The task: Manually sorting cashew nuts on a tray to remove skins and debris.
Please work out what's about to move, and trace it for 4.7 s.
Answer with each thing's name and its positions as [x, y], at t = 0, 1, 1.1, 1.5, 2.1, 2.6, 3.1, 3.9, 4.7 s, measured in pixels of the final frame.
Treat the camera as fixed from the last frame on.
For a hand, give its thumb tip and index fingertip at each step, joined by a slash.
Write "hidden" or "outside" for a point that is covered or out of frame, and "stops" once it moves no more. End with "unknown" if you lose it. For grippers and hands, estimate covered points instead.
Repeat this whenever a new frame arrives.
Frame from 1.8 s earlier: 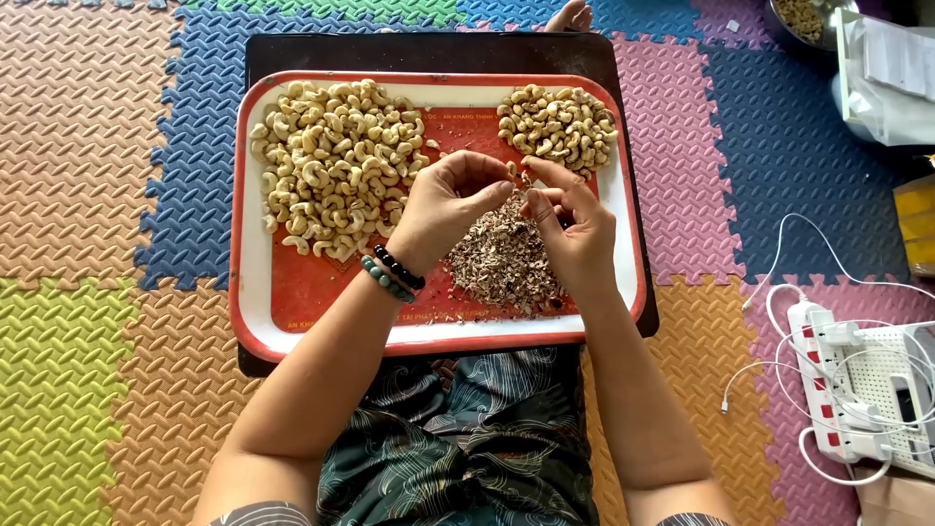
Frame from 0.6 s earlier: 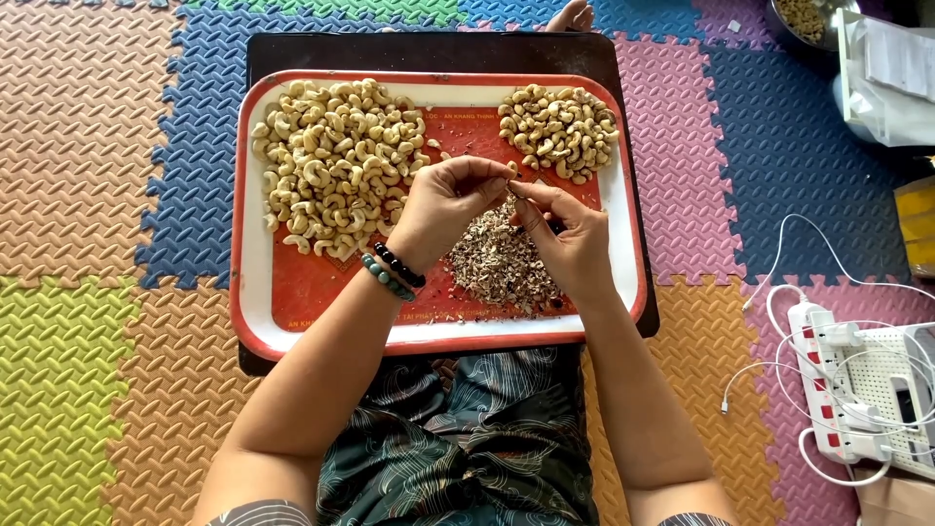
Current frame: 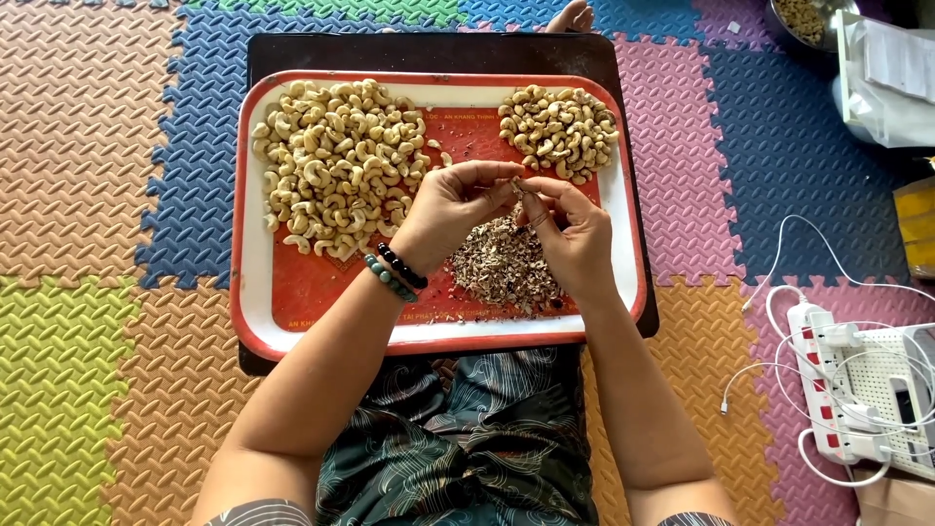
small dark-handled peeling knife: [552, 215] [551, 218] [552, 217] [556, 216] [568, 223] [570, 226] [573, 216] [568, 211] [555, 218]
left hand: [507, 187]/[513, 168] [509, 183]/[509, 170] [507, 182]/[509, 168] [511, 183]/[510, 163] [525, 189]/[520, 175] [443, 145]/[443, 131] [417, 181]/[421, 145] [510, 166]/[524, 139] [501, 166]/[505, 154]
right hand: [522, 195]/[517, 183] [518, 197]/[515, 178] [519, 194]/[516, 177] [530, 196]/[528, 169] [539, 197]/[538, 186] [545, 198]/[542, 187] [552, 188]/[548, 175] [548, 184]/[560, 166] [528, 195]/[525, 171]

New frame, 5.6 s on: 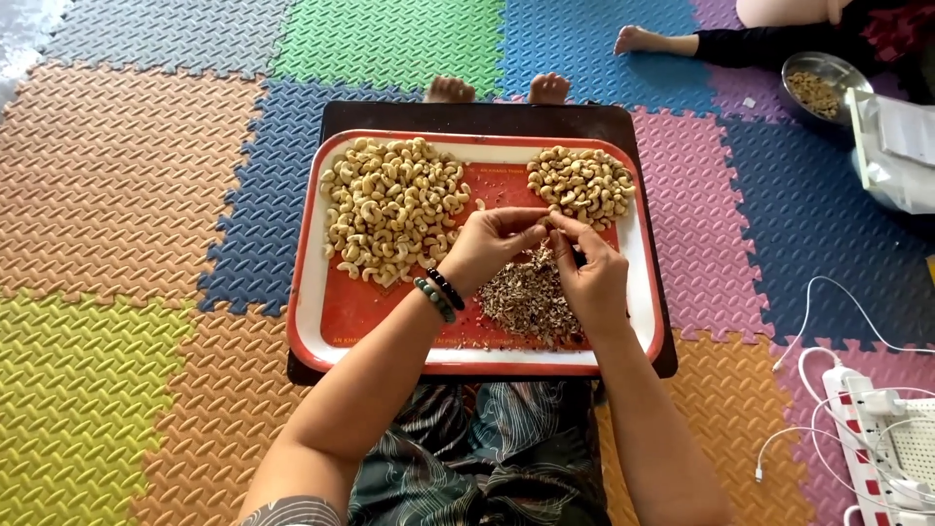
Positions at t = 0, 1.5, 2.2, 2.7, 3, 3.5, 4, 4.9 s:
right hand: [552, 231]/[550, 216] [549, 235]/[547, 211] [551, 237]/[545, 212] [545, 233]/[539, 214] [544, 232]/[540, 209] [541, 233]/[534, 213] [534, 232]/[531, 222] [543, 233]/[538, 221]

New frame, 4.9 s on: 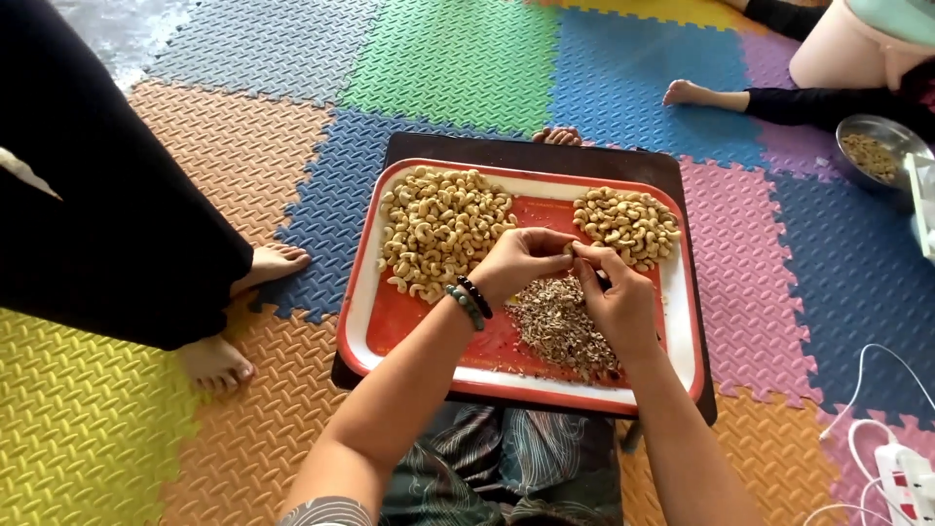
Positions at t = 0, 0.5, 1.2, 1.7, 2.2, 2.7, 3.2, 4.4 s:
right hand: [577, 260]/[573, 248] [573, 255]/[575, 229] [577, 251]/[573, 239] [574, 252]/[569, 239] [572, 253]/[570, 244] [579, 252]/[574, 240] [577, 254]/[573, 237] [584, 253]/[581, 238]

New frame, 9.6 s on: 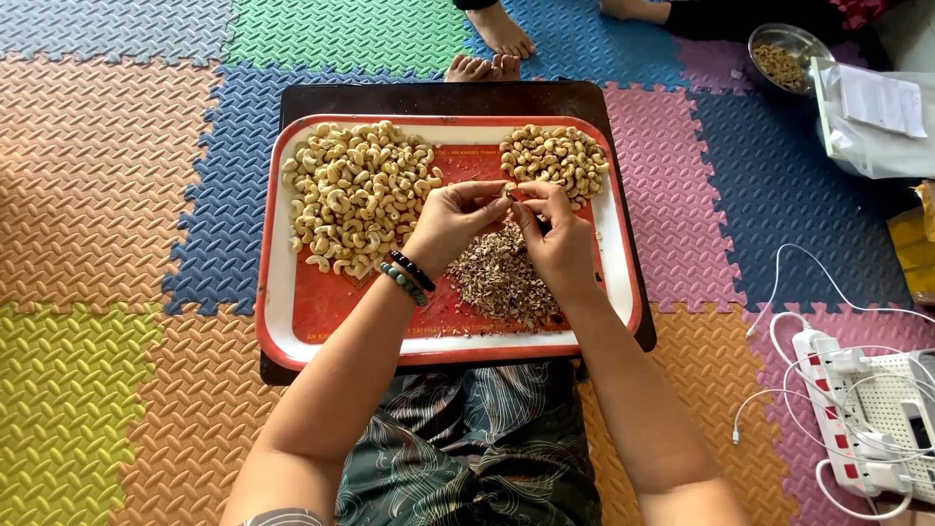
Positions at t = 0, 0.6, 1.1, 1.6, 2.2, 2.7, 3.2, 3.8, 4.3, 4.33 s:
left hand: [503, 201]/[502, 181] [505, 205]/[502, 187] [507, 206]/[501, 187] [505, 205]/[500, 189] [507, 207]/[501, 189] [504, 197]/[503, 187] [497, 190]/[504, 196] [486, 184]/[497, 190] [500, 196]/[505, 178] [501, 196]/[505, 177]

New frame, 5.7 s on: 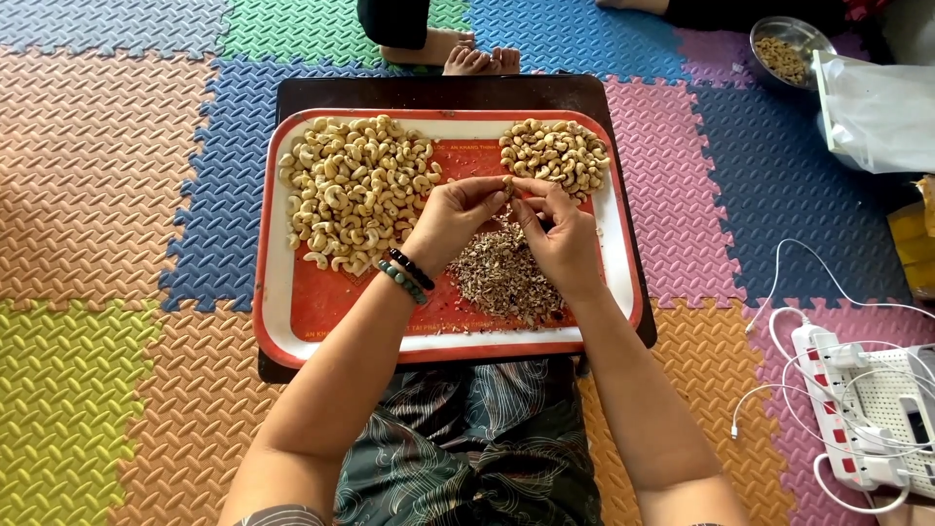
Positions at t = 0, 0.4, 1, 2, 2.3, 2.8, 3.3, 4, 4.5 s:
right hand: [516, 200]/[514, 181] [514, 201]/[512, 179] [514, 201]/[511, 191] [519, 200]/[514, 181] [519, 195]/[512, 180] [505, 208]/[500, 195] [511, 207]/[511, 181] [517, 205]/[511, 184] [525, 196]/[518, 172]

